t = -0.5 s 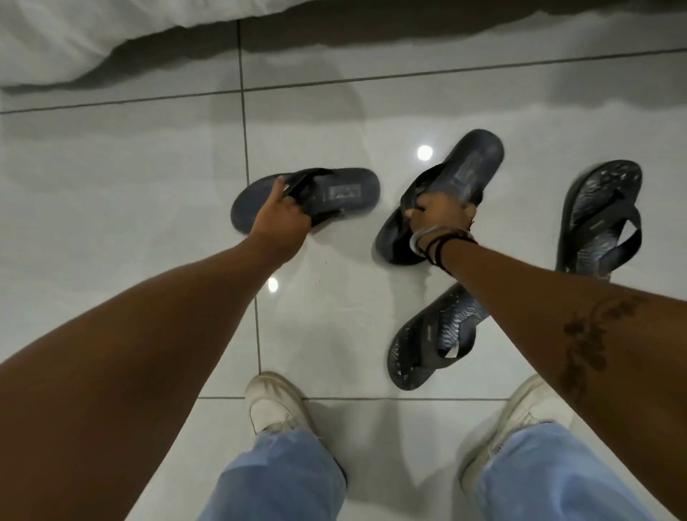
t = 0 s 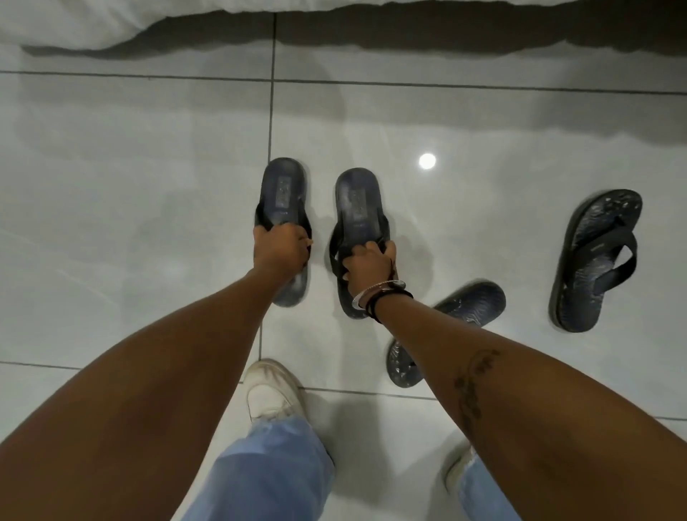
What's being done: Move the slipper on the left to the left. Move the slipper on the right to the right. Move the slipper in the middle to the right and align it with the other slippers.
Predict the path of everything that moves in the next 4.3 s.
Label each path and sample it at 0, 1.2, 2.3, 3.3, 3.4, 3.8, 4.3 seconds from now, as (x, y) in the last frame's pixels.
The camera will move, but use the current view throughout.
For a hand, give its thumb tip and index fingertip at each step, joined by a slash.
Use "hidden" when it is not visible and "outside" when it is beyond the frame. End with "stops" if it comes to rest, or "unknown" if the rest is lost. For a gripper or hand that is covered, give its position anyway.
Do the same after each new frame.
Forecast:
dark navy flip-flop with heel label: (283, 231) (279, 224) (247, 209) (193, 137) (195, 137) (203, 137) (203, 137)
dark navy flip-flop with heel label: (361, 241) (327, 231) (327, 231) (259, 148) stops
black patterned flip-flop: (449, 328) (431, 295) (445, 275) stops
black patterned flip-flop: (596, 259) (557, 265) (504, 264) (504, 264) (504, 264) (504, 264) (508, 274)
left hand: (304, 241)/(305, 248) (446, 309)/(441, 314) (306, 225)/(277, 233) (225, 146)/(214, 141) (228, 145)/(216, 141) (334, 189)/(308, 156) (376, 247)/(352, 190)
right hand: (351, 271)/(350, 266) (567, 266)/(582, 265) (385, 228)/(391, 187) (384, 238)/(390, 186) (385, 238)/(390, 186) (398, 225)/(425, 196) (468, 275)/(476, 282)

